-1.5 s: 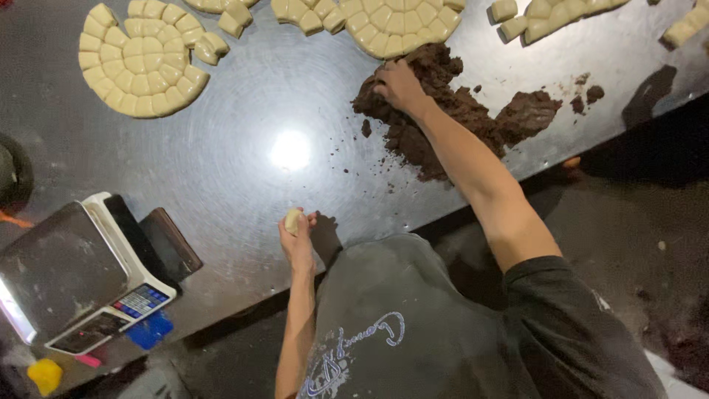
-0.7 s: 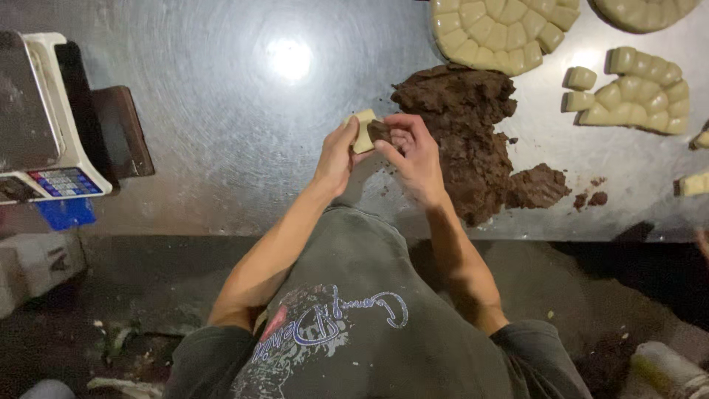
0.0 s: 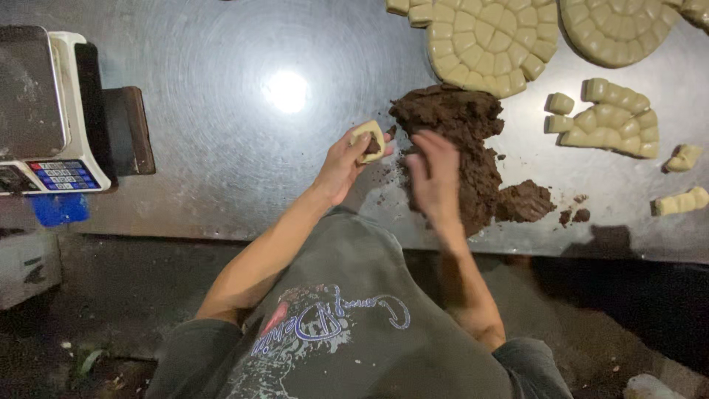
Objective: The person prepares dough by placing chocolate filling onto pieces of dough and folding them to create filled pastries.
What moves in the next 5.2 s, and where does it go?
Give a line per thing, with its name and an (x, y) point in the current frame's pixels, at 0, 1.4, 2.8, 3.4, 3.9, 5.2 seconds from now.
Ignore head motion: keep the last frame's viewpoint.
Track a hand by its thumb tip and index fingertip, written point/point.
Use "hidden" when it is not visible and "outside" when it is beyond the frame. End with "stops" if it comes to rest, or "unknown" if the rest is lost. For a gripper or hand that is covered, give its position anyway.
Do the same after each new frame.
small pale dough piece: (368, 141) (308, 170) (348, 192) (353, 180) (328, 172) hidden
left hand: (364, 134)/(375, 124) (306, 167)/(324, 156) (210, 129)/(204, 115) (285, 138)/(294, 135) (318, 171)/(318, 162) (243, 98)/(250, 91)
right hand: (409, 162)/(416, 139) (319, 165)/(323, 155) (352, 160)/(357, 151) (367, 150)/(369, 143) (335, 174)/(339, 173) (329, 108)/(328, 113)

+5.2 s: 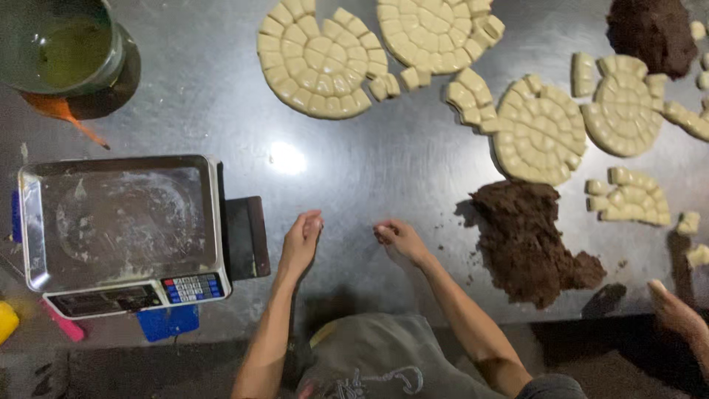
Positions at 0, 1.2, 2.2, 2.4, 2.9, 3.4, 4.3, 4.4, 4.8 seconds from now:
segmented dough slab: (320, 69) (267, 54) (315, 229) (317, 232) (325, 226) (325, 219) stops
small pale dough piece: hidden hidden hidden hidden (412, 274) (415, 230) (449, 205) (454, 205) (464, 199)
left hand: (317, 220)/(318, 212) (259, 55)/(245, 41) (270, 218)/(263, 205) (340, 244)/(341, 228) (362, 251)/(362, 224) (421, 228)/(419, 226) (445, 193)/(451, 197) (449, 192)/(457, 197) (467, 198)/(467, 198)
right hand: (381, 225)/(377, 227) (280, 68)/(288, 72) (374, 236)/(373, 231) (356, 238)/(365, 237) (421, 275)/(422, 267) (441, 227)/(445, 213) (484, 204)/(485, 189) (478, 204)/(482, 190) (478, 208)/(478, 196)

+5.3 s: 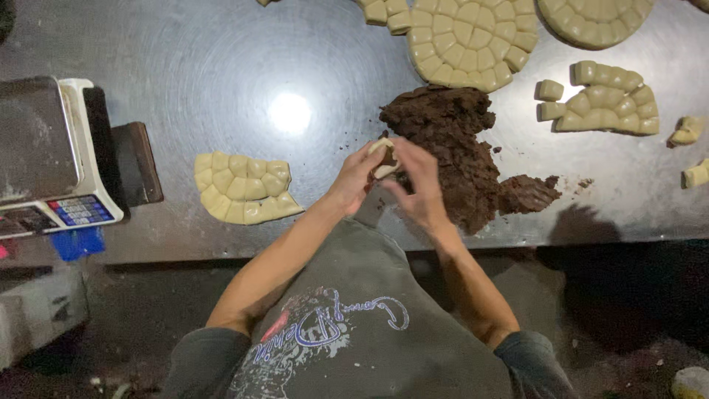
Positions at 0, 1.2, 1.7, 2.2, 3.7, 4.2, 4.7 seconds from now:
segmented dough slab: (245, 187) (245, 187) (245, 187) (245, 187) (245, 187) (264, 163) (257, 176)
small pale dough piece: (383, 157) (269, 183) (294, 187) (321, 203) (335, 192) (479, 82) hidden
left hand: (382, 148)/(394, 143) (257, 167)/(285, 162) (293, 189)/(304, 177) (322, 186)/(328, 177) (308, 207)/(306, 178) (292, 172)/(298, 163) (275, 162)/(276, 147)
right hand: (391, 178)/(401, 154) (273, 202)/(272, 189) (305, 192)/(309, 183) (321, 184)/(322, 169) (339, 190)/(347, 185) (465, 129)/(463, 117) (321, 89)/(322, 84)

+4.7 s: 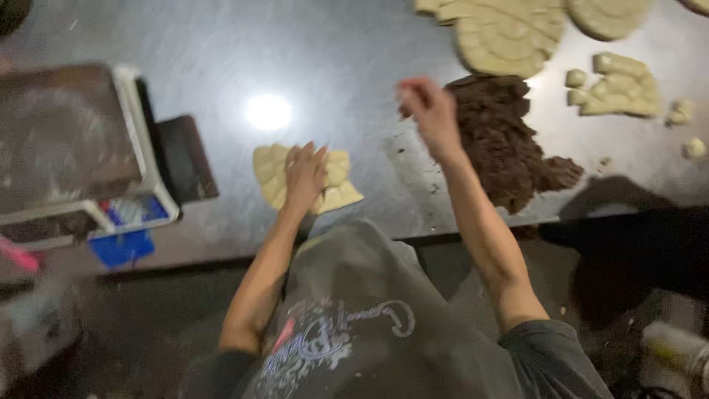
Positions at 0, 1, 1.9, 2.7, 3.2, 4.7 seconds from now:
segmented dough slab: (304, 178) (321, 170) stops
small pale dough piece: hidden (370, 191) (372, 170) (468, 136) (480, 141) (397, 172)
lump of chocolate filling: hidden hidden (530, 159) (470, 135) hidden hidden
left hand: (323, 164)/(323, 149) (371, 187)/(371, 172) (381, 166)/(382, 162) (466, 131)/(470, 129) (477, 142)/(479, 131) (401, 177)/(404, 151)
right hand: (404, 95)/(401, 90) (383, 198)/(384, 179) (522, 159)/(531, 149) (502, 138)/(502, 125) (482, 164)/(497, 144) (399, 162)/(404, 159)

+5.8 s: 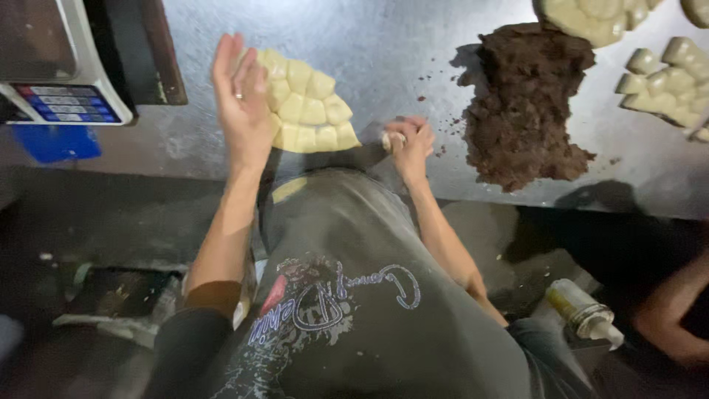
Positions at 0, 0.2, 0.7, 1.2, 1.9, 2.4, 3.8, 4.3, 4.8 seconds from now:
segmented dough slab: (305, 105) (305, 105) (305, 105) (305, 105) (317, 111) (287, 109) (285, 103) stops
small pale dough piece: (391, 141) (389, 143) (382, 148) (359, 141) hidden hidden hidden hidden hidden
small pale dough piece: hidden hidden hidden hidden hidden hidden (314, 118) (396, 115) (418, 114)
left hand: (258, 81)/(232, 42) (211, 99)/(196, 62) (292, 94)/(301, 85) (360, 150)/(363, 128) (316, 97)/(317, 82) (298, 93)/(297, 63) (324, 115)/(319, 97) (409, 115)/(407, 99) (430, 110)/(428, 98)
right hand: (394, 134)/(393, 126) (386, 112)/(397, 95) (396, 109)/(402, 96) (371, 139)/(366, 135) outside (306, 90)/(312, 61) (526, 134)/(543, 129) (543, 144)/(551, 129) (551, 138)/(556, 117)

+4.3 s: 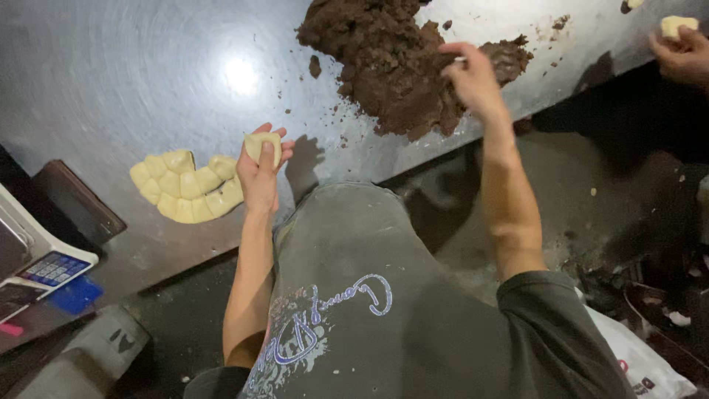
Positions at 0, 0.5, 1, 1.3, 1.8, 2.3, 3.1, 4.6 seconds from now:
small pale dough piece: (263, 149) (280, 136) (349, 88) (350, 93) (339, 101) (244, 167) (181, 202) hidden
lump of chocolate filling: hidden (423, 54) (393, 69) (372, 79) (331, 98) hidden hidden hidden
left hand: (268, 143)/(269, 128) (281, 128)/(285, 114) (343, 78)/(359, 68) (347, 82)/(358, 62) (326, 115)/(293, 61) (222, 141)/(246, 121) (170, 201)/(188, 179) (133, 198)/(134, 188)
right hand: (446, 67)/(445, 47) (422, 67)/(416, 42) (363, 89)/(357, 66) (362, 97)/(356, 76) (347, 111)/(351, 90) (253, 194)/(237, 172) (194, 210)/(184, 198) (261, 121)/(256, 100)

